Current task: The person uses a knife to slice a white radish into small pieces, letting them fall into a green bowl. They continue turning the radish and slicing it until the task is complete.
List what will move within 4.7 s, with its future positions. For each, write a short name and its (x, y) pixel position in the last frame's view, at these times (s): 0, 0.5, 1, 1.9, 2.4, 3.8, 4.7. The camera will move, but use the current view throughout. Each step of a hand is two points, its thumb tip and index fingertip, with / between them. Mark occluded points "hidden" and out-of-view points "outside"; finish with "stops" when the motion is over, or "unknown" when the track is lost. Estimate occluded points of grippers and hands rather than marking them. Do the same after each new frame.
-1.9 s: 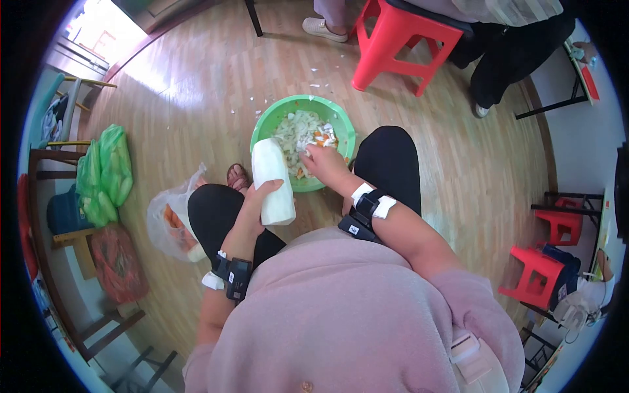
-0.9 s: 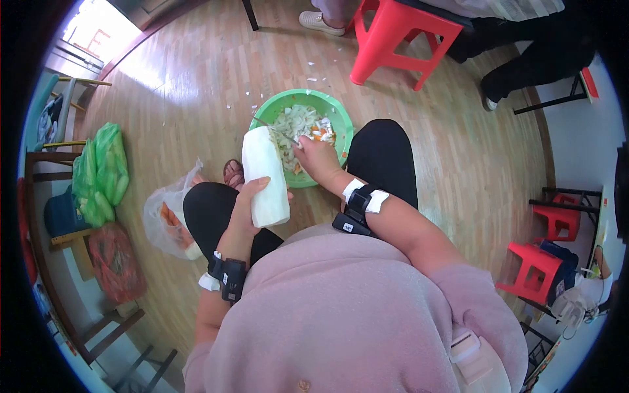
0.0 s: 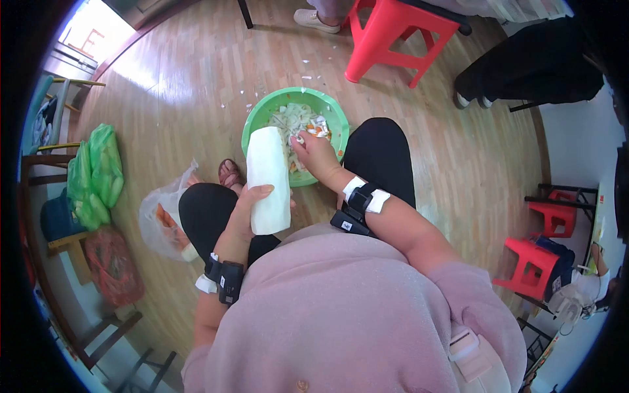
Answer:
small kitchen knife: (290, 131) (262, 150) (264, 143) (277, 124) (272, 116) (290, 135) (272, 140)
left hand: (269, 189)/(283, 180) (264, 181)/(278, 174) (268, 184)/(278, 176) (279, 184)/(283, 173) (273, 185)/(270, 170) (270, 181)/(270, 173) (273, 185)/(276, 172)
right hand: (292, 142)/(300, 143) (285, 158)/(291, 150) (286, 151)/(293, 146) (282, 143)/(277, 164) (275, 140)/(284, 157) (301, 151)/(310, 150) (290, 151)/(298, 149)

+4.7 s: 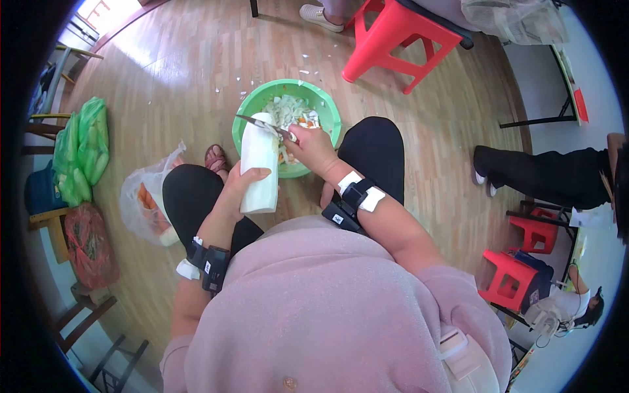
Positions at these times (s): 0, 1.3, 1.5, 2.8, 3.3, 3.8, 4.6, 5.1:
small kitchen knife: (267, 127) (265, 132) (272, 119) (280, 112) (266, 127) (292, 106) (276, 104) (249, 153)
left hand: (265, 171)/(268, 159) (252, 162)/(263, 158) (256, 167)/(268, 160) (261, 176)/(273, 166) (260, 172)/(270, 160) (262, 177)/(272, 162) (276, 176)/(272, 161) (260, 160)/(255, 152)
right hand: (284, 139)/(292, 139) (282, 144)/(289, 141) (289, 134)/(298, 132) (296, 130)/(302, 133) (282, 138)/(292, 138) (288, 125)/(291, 133) (277, 123)/(274, 149) (277, 160)/(284, 155)

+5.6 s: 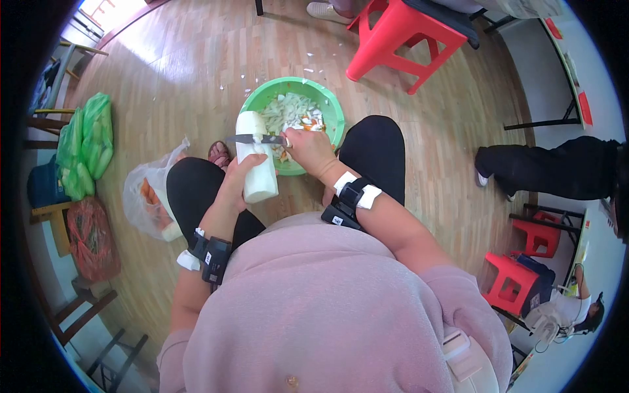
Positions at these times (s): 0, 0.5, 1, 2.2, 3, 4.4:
small kitchen knife: (259, 140) (266, 131) (274, 118) (267, 111) (280, 119) (255, 137)
left hand: (262, 155)/(264, 151) (262, 159)/(263, 155) (271, 169)/(272, 160) (268, 164)/(259, 154) (257, 157)/(259, 151) (252, 156)/(265, 156)
right hand: (284, 142)/(291, 140) (284, 143)/(293, 140) (295, 135)/(301, 133) (271, 148)/(274, 150) (286, 136)/(290, 136) (277, 142)/(285, 140)

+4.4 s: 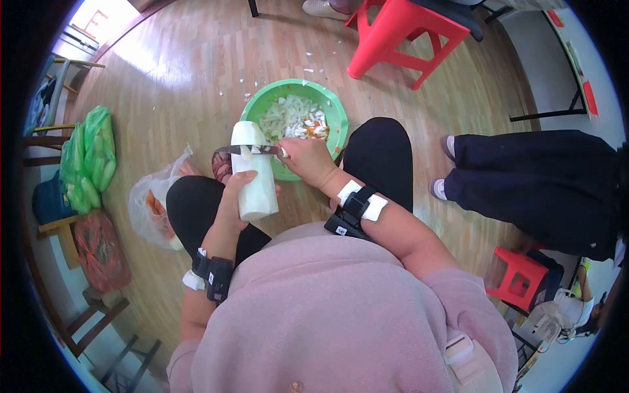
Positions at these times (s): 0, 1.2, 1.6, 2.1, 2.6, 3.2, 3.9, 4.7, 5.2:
small kitchen knife: (254, 149) (283, 126) (263, 130) (264, 132) (261, 142) (274, 119) (279, 117) (287, 122) (280, 126)
left hand: (250, 172)/(265, 168) (259, 183)/(275, 172) (261, 182)/(272, 171) (256, 183)/(272, 173) (239, 170)/(264, 166) (238, 172)/(269, 163) (240, 174)/(270, 165) (242, 172)/(271, 168) (250, 171)/(260, 156)
right hand: (277, 153)/(285, 151) (288, 138)/(296, 142) (285, 144)/(291, 142) (284, 143)/(290, 143) (279, 150)/(285, 148) (289, 138)/(295, 136) (294, 137)/(300, 135) (288, 137)/(295, 143) (283, 152)/(284, 163)

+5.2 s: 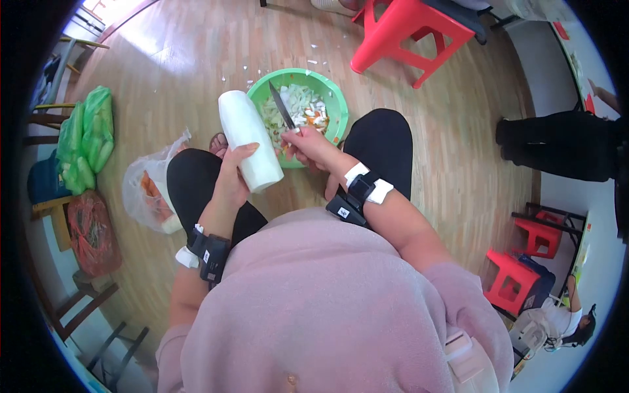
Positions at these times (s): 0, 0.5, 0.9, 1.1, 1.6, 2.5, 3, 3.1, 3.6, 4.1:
white radish: (249, 140) (260, 136) (272, 128) (275, 131) (277, 165) (257, 148) stops
small kitchen knife: (283, 109) (290, 103) (296, 98) (300, 94) (319, 79) (255, 127) (264, 114) (258, 129) (253, 135) (263, 130)
left hand: (252, 146)/(262, 135) (284, 166)/(261, 123) (294, 164)/(270, 113) (300, 166)/(287, 110) (250, 145)/(291, 148) (246, 147)/(277, 138) (248, 154)/(276, 140) (250, 152)/(278, 138) (253, 155)/(276, 142) (253, 154)/(279, 146)
right hand: (285, 134)/(285, 146) (283, 134)/(267, 157) (294, 123)/(269, 137) (308, 109)/(285, 123) (314, 111)/(295, 117) (271, 140)/(295, 134) (281, 127)/(307, 124) (276, 139)/(304, 134) (278, 144)/(300, 140) (279, 141)/(305, 132)

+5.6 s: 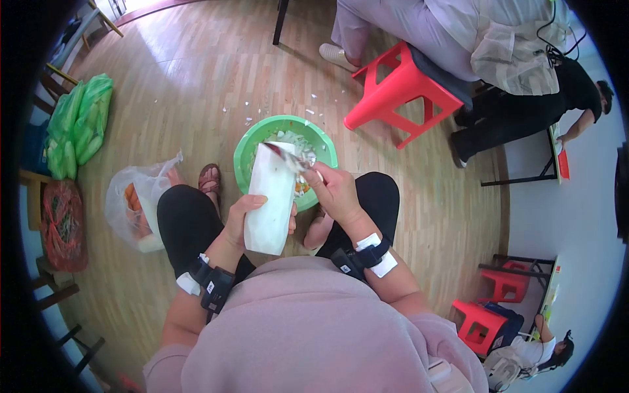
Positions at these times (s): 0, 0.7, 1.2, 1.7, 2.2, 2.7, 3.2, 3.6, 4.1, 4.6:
small kitchen knife: (291, 159) (277, 179) (279, 180) (282, 183) (315, 156) (282, 183) (284, 178) (291, 183) (287, 175) (316, 136)
left hand: (260, 198)/(292, 194) (263, 194)/(291, 193) (274, 203)/(291, 192) (279, 206)/(292, 192) (280, 203)/(295, 196) (274, 197)/(290, 194) (277, 201)/(292, 194) (279, 199)/(292, 196) (280, 193)/(289, 196) (280, 192)/(289, 195)
right hand: (304, 173)/(313, 180) (297, 190)/(313, 190) (298, 193)/(320, 194) (298, 194)/(319, 192) (324, 173)/(338, 181) (301, 195)/(315, 199) (301, 192)/(321, 190) (305, 192)/(310, 166) (306, 188)/(297, 167) (321, 154)/(319, 147)

